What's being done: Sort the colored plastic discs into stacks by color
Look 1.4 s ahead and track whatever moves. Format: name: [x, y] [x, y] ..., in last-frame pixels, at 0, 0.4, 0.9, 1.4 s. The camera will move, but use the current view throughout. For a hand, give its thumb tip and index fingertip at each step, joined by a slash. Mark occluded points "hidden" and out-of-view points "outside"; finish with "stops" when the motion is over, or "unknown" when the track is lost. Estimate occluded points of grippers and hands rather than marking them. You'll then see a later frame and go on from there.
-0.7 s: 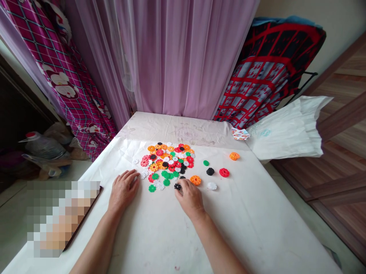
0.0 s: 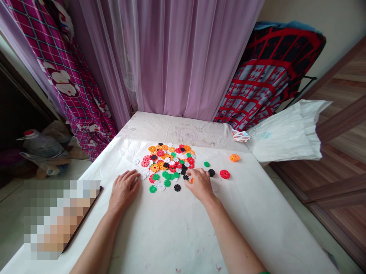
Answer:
black plastic disc: [186, 177] [213, 171] stops
right hand: [189, 179]/[187, 175] [215, 172]/[214, 169] [202, 176]/[198, 176] [187, 186]/[184, 180]

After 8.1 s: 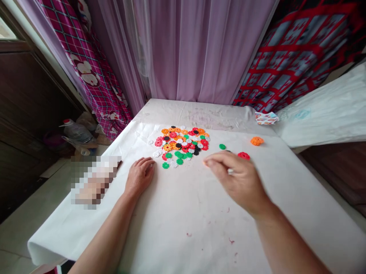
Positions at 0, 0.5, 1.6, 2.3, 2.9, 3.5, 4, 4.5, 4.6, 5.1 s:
green plastic disc: [180, 161] [179, 163] hidden [221, 144] [222, 146] [222, 146] hidden hidden hidden hidden
green plastic disc: [189, 155] [189, 155] [189, 155] [189, 155] [188, 155] [224, 139] [223, 143] stops
green plastic disc: [200, 145] [200, 145] [200, 145] [200, 145] [200, 145] [200, 145] [200, 145] [200, 145] [200, 145] [212, 144]
left hand: [152, 167]/[155, 162] [153, 166]/[155, 163] [155, 159]/[155, 156] stops
right hand: [204, 165]/[200, 162] [179, 164]/[177, 162] [224, 142]/[221, 142] [223, 147]/[218, 142] [190, 156]/[190, 158] [227, 139]/[224, 140] [224, 144]/[222, 144] [219, 140]/[215, 141] [209, 141]/[205, 142] [197, 140]/[196, 144]

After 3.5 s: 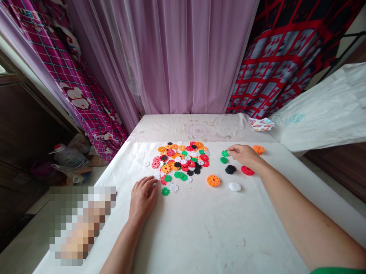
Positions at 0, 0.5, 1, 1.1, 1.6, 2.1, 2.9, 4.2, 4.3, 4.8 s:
green plastic disc: [200, 162] [200, 162] [200, 162] [200, 162] [213, 159] [225, 156] [223, 158] [224, 160] hidden hidden
green plastic disc: [180, 175] [180, 175] [180, 175] [180, 175] [180, 175] [180, 175] [180, 175] [195, 164] [212, 155] [224, 159]
right hand: [228, 153]/[225, 154] [226, 156]/[224, 157] [219, 154]/[216, 155] [209, 157]/[206, 157] [197, 157]/[196, 161] [228, 154]/[225, 155] [225, 163]/[222, 160] [195, 166]/[193, 162] [212, 159]/[211, 154] [225, 161]/[222, 156]

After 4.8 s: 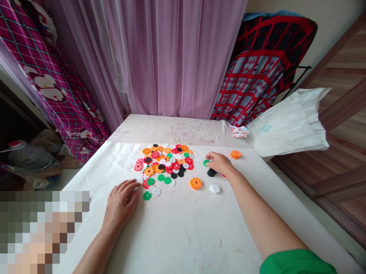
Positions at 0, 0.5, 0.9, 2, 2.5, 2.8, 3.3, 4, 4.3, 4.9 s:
green plastic disc: [168, 180] [168, 180] [167, 180] hidden [206, 164] [206, 164] hidden hidden hidden hidden
green plastic disc: [161, 177] [161, 177] [161, 177] [161, 177] [161, 177] [171, 173] [207, 162] [205, 164] [205, 164] hidden
green plastic disc: [150, 182] [150, 182] [150, 182] [150, 182] [150, 182] [150, 182] [150, 182] [151, 182] [151, 181] [207, 160]
right hand: [208, 164]/[205, 159] [192, 168]/[189, 168] [169, 183]/[165, 179] [201, 159]/[198, 159] [162, 178]/[161, 176] [173, 175]/[171, 169] [209, 163]/[209, 158] [157, 182]/[155, 179] [150, 183]/[152, 178] [208, 161]/[207, 157]

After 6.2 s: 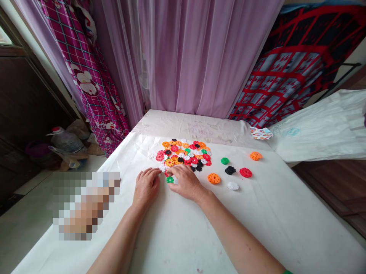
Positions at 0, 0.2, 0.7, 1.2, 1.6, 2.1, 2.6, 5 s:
green plastic disc: [170, 180] [207, 157] [225, 160] stops
left hand: [157, 176]/[162, 172] [158, 176]/[162, 172] [159, 176]/[161, 172] [182, 191]/[177, 172] [184, 182]/[178, 168] [175, 197]/[166, 181] [172, 178]/[160, 165] [195, 151]/[190, 144]
right hand: [171, 181]/[167, 175] [207, 160]/[205, 153] [227, 159]/[226, 153] [204, 205]/[200, 208] [206, 200]/[202, 200] [207, 201]/[202, 201] [206, 197]/[200, 197] unknown

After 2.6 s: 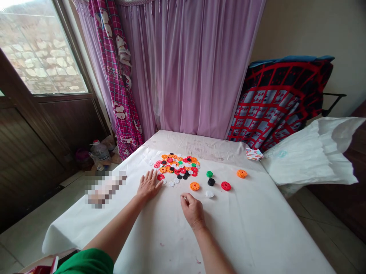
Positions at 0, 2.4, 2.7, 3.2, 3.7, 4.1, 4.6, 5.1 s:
white plastic disc: [171, 183] [171, 183] [171, 183] [171, 183] [171, 183] [167, 188] [166, 190] [169, 192]
left hand: [163, 182]/[157, 171] [185, 164]/[185, 158] [200, 174]/[200, 165] [174, 181]/[175, 168] [167, 190]/[168, 177] [165, 187]/[167, 178] stops

